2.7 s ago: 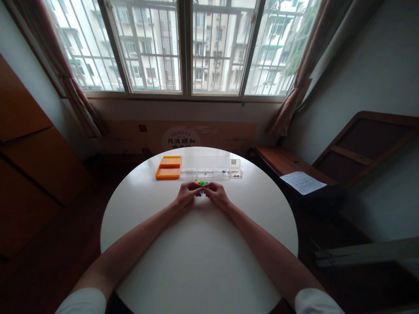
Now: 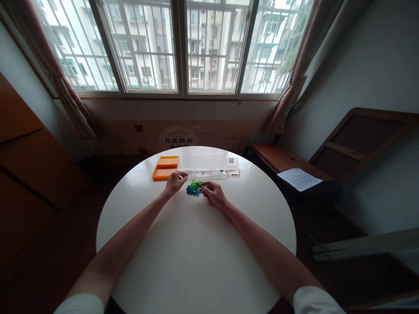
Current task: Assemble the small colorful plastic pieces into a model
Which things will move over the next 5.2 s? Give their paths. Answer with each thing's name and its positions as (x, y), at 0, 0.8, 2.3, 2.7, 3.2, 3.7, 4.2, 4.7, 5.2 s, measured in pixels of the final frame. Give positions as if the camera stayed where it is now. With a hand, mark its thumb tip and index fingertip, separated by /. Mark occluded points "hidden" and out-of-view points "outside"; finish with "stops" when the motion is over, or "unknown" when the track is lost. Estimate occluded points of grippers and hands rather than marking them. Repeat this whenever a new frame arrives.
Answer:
left hand: (188, 177)/(188, 177) (194, 186)/(194, 186) (199, 189)/(199, 189) stops

